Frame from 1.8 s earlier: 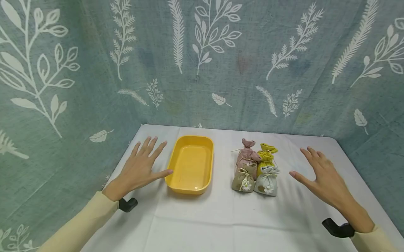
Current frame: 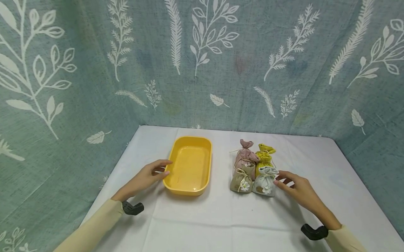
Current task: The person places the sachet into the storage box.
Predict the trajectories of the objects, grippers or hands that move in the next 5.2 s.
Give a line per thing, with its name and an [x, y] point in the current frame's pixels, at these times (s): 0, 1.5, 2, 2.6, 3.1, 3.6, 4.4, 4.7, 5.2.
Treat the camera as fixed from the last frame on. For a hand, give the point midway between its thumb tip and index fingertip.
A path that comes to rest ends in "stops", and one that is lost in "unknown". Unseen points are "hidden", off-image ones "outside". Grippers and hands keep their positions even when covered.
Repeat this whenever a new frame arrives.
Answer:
light gray fabric sachet: [264, 184] [265, 185] [269, 185] [265, 176] [256, 169] [242, 161] [217, 154] [210, 152] [197, 151]
right hand: [267, 176] [260, 182] [264, 179] [260, 171] [250, 162] [237, 156] [212, 150] [203, 150] [191, 149]

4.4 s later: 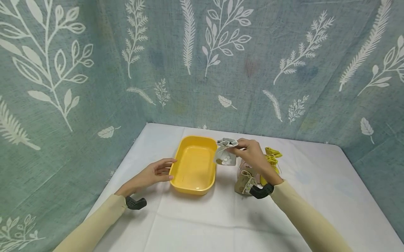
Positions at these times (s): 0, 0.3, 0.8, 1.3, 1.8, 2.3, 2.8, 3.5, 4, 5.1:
light gray fabric sachet: [225, 154] [217, 152] [204, 151] [198, 146] [194, 147] [194, 144] stops
right hand: [219, 150] [211, 149] [198, 149] [193, 145] [187, 145] [192, 139] [210, 142] [241, 160] [249, 166] [246, 185]

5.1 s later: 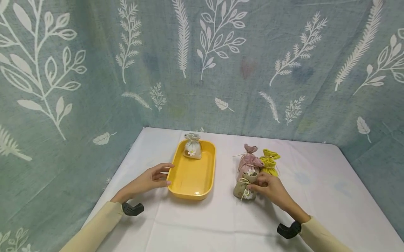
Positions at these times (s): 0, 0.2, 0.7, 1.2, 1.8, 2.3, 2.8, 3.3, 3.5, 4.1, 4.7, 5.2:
olive brown fabric sachet: [245, 188] [245, 188] [243, 182] [241, 174] [231, 166] [221, 160] [210, 155] stops
right hand: [244, 188] [245, 189] [246, 183] [239, 174] [230, 166] [217, 159] [207, 153] [201, 147] [202, 146] [201, 147] [208, 142] [227, 145]

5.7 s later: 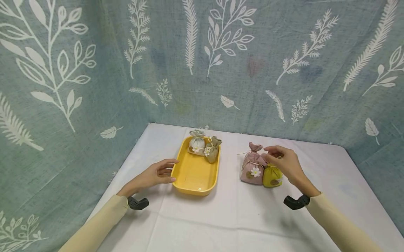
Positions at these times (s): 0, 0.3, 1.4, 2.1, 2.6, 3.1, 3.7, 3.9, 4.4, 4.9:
yellow fabric sachet: [272, 175] [272, 175] [272, 175] [275, 178] [275, 177] [270, 173] [262, 172] [260, 171] [253, 167] [243, 163]
right hand: [256, 152] [264, 156] [267, 169] [269, 176] [268, 174] [265, 174] [256, 165] [253, 164] [252, 165] [240, 162]

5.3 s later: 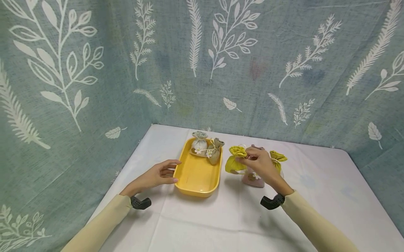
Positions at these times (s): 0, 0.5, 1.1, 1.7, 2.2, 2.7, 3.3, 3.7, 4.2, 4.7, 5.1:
yellow fabric sachet: [237, 162] [223, 160] [207, 160] [196, 158] [193, 156] stops
right hand: [236, 160] [220, 159] [204, 158] [196, 156] [189, 153] [197, 148] [229, 156] [248, 164] [258, 172] [254, 168] [252, 173]

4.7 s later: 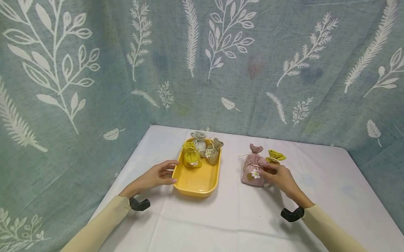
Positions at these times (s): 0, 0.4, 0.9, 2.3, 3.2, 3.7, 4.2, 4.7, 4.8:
dusty pink fabric sachet: [254, 173] [254, 175] [255, 175] [240, 164] [218, 157] [212, 153] [209, 160] stops
right hand: [252, 168] [251, 173] [250, 171] [235, 160] [213, 153] [207, 146] [206, 154] [215, 159] [221, 158]

